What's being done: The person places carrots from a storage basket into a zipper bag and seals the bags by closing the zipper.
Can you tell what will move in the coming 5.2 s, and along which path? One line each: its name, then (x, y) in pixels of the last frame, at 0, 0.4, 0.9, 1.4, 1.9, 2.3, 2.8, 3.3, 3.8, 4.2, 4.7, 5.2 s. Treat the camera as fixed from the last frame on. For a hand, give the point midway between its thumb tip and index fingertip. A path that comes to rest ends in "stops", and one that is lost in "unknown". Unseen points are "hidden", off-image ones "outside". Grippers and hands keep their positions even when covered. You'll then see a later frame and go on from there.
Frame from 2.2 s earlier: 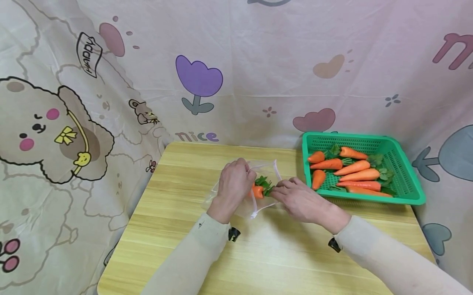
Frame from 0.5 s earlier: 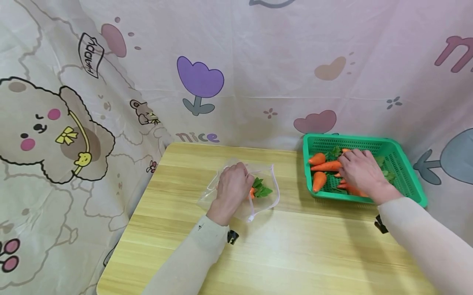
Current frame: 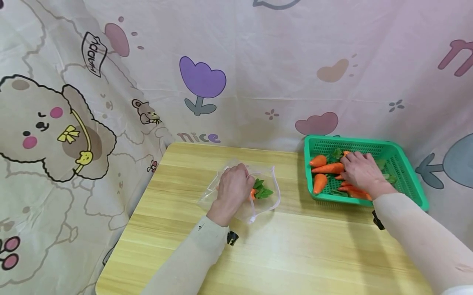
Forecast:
long orange carrot: (329, 169) (329, 169) (327, 169) (329, 169) (342, 172) (347, 176) (346, 178) (347, 176) (354, 165) (346, 163) (324, 164) (305, 172)
right hand: (340, 171) (334, 172) (334, 175) (333, 176) (350, 176) (362, 179) (355, 188) (358, 183) (367, 175) (361, 172) (342, 169) (326, 176)

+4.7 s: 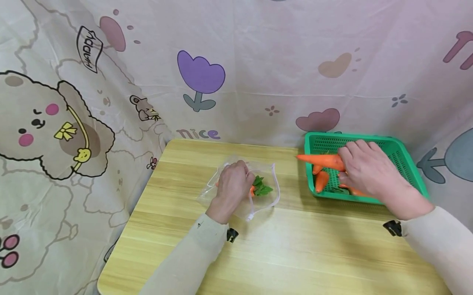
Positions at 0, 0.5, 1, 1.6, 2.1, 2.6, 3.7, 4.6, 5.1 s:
long orange carrot: (324, 161) (304, 169) (288, 178) (263, 192) (261, 194) (258, 196) (219, 204) stops
left hand: (242, 178) (242, 174) (243, 173) (248, 171) (249, 172) (250, 172) (240, 171) (260, 201) (255, 182)
right hand: (344, 166) (326, 173) (306, 180) (274, 191) (268, 195) (259, 199) (278, 209) (276, 193) (279, 195)

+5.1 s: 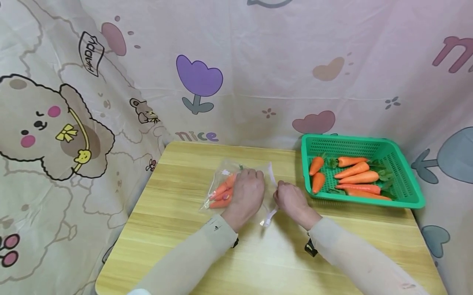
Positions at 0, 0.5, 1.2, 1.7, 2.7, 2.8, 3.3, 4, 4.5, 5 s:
right hand: (276, 195) (278, 195) (339, 162) (368, 168) (371, 174) (370, 174) (372, 175) (373, 175) (374, 177) (377, 179)

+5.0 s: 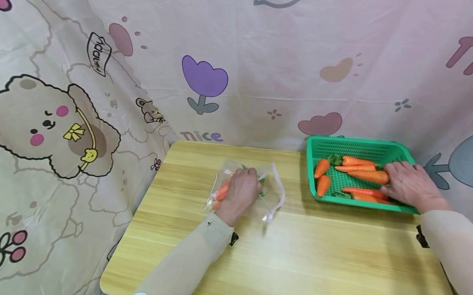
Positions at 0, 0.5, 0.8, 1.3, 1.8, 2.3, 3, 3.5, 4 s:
thick light orange carrot: (370, 176) (370, 164) (332, 169) (278, 187) (272, 182) hidden hidden (264, 186) (264, 186)
left hand: (250, 184) (250, 182) (250, 180) (252, 179) (259, 183) (263, 181) (256, 182) stops
right hand: (384, 183) (386, 175) (350, 183) (290, 194) (278, 185) (268, 187) (280, 188) (294, 180) (322, 178)

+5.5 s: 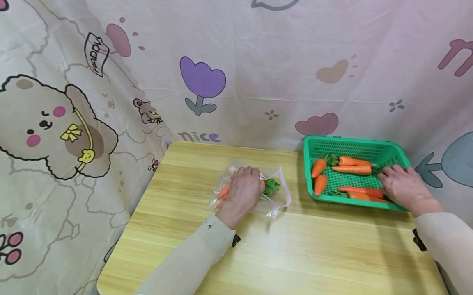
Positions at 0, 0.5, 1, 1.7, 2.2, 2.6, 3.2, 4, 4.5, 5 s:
long reddish carrot: (363, 191) (364, 191) (358, 188) (360, 179) (359, 177) (362, 176) (361, 172) (285, 183) (271, 182) hidden
right hand: (381, 188) (380, 191) (371, 190) (372, 182) (372, 185) (375, 184) (373, 181) (297, 188) (272, 186) (265, 187)

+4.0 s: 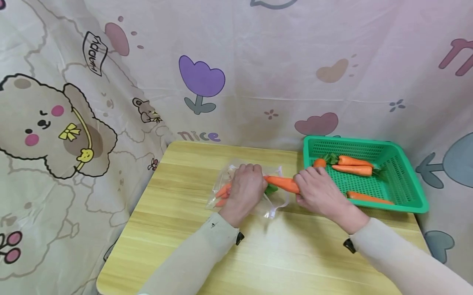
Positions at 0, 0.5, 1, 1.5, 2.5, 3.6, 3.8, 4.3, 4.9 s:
long reddish carrot: (283, 184) (271, 181) hidden hidden hidden hidden hidden hidden hidden
tapered orange carrot: (354, 170) (354, 170) (354, 170) (354, 170) (354, 170) (354, 170) (351, 171) (350, 172) (352, 181)
left hand: (254, 180) (258, 179) (256, 176) (249, 178) (247, 182) stops
right hand: (296, 188) (271, 186) (265, 187) (290, 183) (358, 178) (372, 171) (371, 171) (364, 173) (368, 187)

